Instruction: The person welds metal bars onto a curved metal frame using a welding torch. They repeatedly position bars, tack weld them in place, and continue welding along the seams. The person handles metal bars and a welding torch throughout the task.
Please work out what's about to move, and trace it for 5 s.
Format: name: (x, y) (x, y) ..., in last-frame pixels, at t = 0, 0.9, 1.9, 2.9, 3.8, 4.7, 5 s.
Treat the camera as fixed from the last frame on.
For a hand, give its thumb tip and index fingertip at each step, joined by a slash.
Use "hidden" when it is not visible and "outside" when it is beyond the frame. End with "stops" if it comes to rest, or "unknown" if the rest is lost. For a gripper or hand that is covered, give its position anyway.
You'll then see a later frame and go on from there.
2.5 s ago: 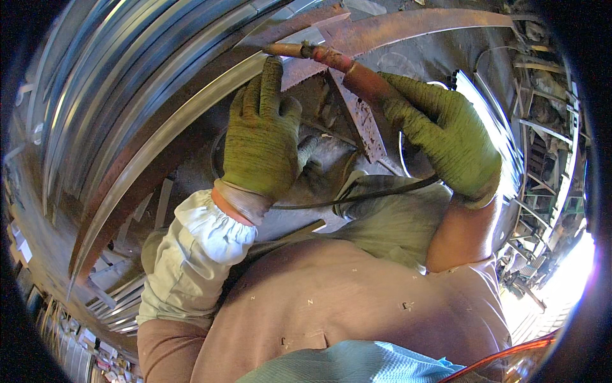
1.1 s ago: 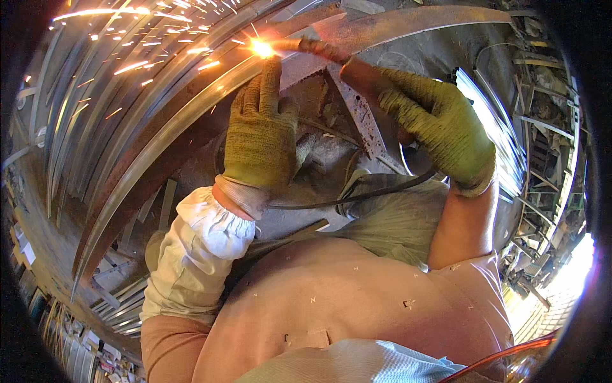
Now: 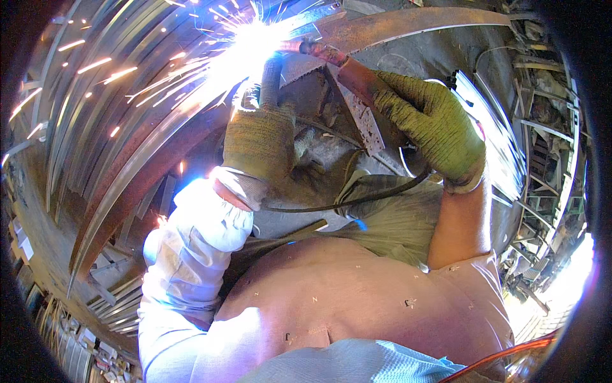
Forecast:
red-handled welding torch: (357, 78) (403, 66) (358, 111) (351, 108) (343, 128) (335, 124) (332, 124)
left hand: (284, 132)/(279, 106) (300, 124)/(287, 89) (339, 176)/(344, 119) (342, 181)/(339, 110) (332, 187)/(333, 124) (329, 182)/(323, 120) (326, 182)/(321, 119)
right hand: (374, 101)/(366, 81) (428, 93)/(398, 96) (371, 138)/(365, 114) (363, 136)/(353, 110) (347, 151)/(343, 132) (334, 146)/(329, 130) (335, 147)/(331, 129)

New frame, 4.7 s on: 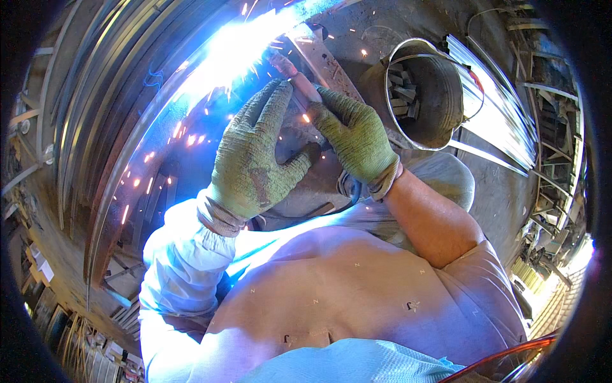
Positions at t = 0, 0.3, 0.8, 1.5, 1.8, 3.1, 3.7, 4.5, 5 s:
red-handled welding torch: (305, 88) (302, 89) (304, 89) (364, 12) outside (322, 1) (313, 18) (311, 18) (307, 33)
long silver metal bar: (151, 115) (151, 115) (151, 115) (138, 134) (144, 139) (119, 173) (117, 174) (116, 178) (115, 182)
left hand: (310, 149)/(288, 84) (306, 150)/(286, 84) (301, 149)/(287, 85) (171, 106)/(148, 91) (163, 122)/(150, 103) (149, 137)/(127, 113) (149, 138)/(132, 113) (151, 141)/(135, 122) (154, 141)/(132, 112)
right hand: (307, 110)/(305, 99) (309, 112)/(307, 97) (309, 112)/(308, 95) (382, 17)/(358, 10) outside (337, 1)/outside (326, 23)/(309, 14) (325, 20)/(310, 16) (320, 41)/(301, 35)

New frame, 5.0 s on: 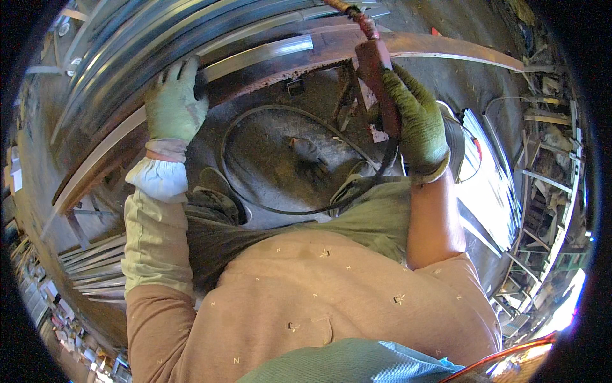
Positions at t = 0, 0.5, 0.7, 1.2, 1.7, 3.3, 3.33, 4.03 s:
red-handled welding torch: (375, 65) (332, 90) (332, 89) (330, 90) (331, 90) (329, 96) stops
left hand: (201, 93)/(196, 57) (319, 144)/(310, 77) (316, 144)/(312, 77) (315, 141)/(308, 77) (318, 146)/(311, 76) (319, 150)/(312, 82) (320, 150)/(313, 81) (319, 156)/(312, 92)
right hand: (385, 74)/(368, 65) (342, 114)/(342, 99) (341, 111)/(341, 94) (340, 109)/(338, 95) (341, 111)/(339, 96) (342, 117)/(338, 101) stops

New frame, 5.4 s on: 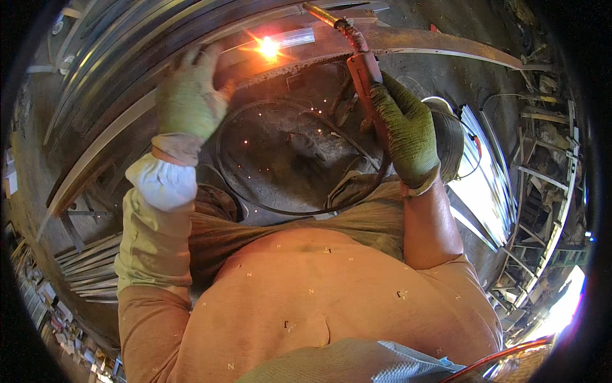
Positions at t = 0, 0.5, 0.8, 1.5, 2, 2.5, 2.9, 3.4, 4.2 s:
red-handled welding torch: (365, 75) (370, 71) (367, 68) (369, 67) (360, 74) (357, 73) (348, 79) (340, 84) (339, 86)
left hand: (224, 78)/(219, 45) (201, 77)/(194, 53) (207, 78)/(205, 58) (202, 75)/(204, 49) (194, 78)/(204, 50) (199, 76)/(208, 48) (199, 74)/(204, 49) (204, 71)/(205, 54) (212, 69)/(207, 53)
right hand: (373, 91)/(366, 76) (376, 85)/(369, 73) (375, 85)/(368, 69) (378, 84)/(372, 72) (367, 91)/(362, 77) (366, 93)/(361, 82) (358, 102)/(354, 87) (349, 102)/(347, 85) (349, 104)/(350, 89)

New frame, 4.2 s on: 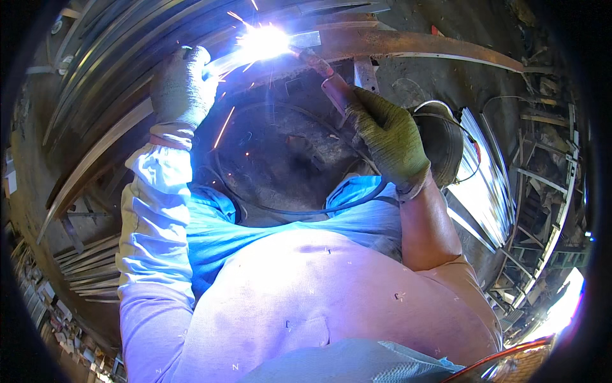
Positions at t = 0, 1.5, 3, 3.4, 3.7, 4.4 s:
red-handled welding torch: (338, 92) (337, 95) (337, 99) (338, 101) (338, 100) (372, 79)
right hand: (348, 111)/(348, 95) (349, 112)/(343, 94) (350, 120)/(346, 100) (348, 118)/(343, 100) (348, 119)/(342, 99) (379, 99)/(376, 80)

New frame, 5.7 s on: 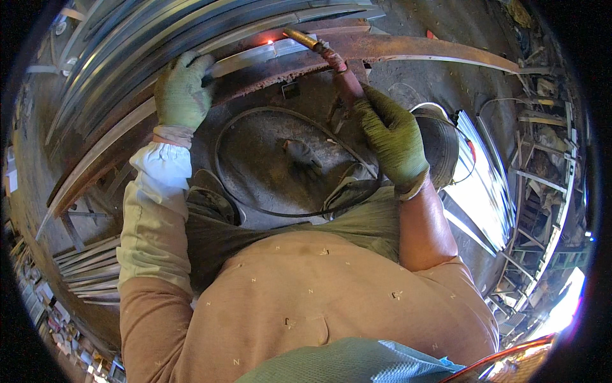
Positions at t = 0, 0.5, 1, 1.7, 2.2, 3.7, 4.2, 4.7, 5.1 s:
red-handled welding torch: (349, 85) (335, 92) (335, 92) (335, 92) (335, 93) (335, 98) stops
left hand: (204, 82)/(208, 58) (209, 82)/(210, 59) (213, 80)/(211, 60) (217, 72)/(212, 61) stops
right hand: (356, 108)/(356, 94) (343, 111)/(343, 95) (344, 107)/(342, 98) (340, 107)/(338, 91) (342, 110)/(341, 93) (344, 117)/(343, 101) stops

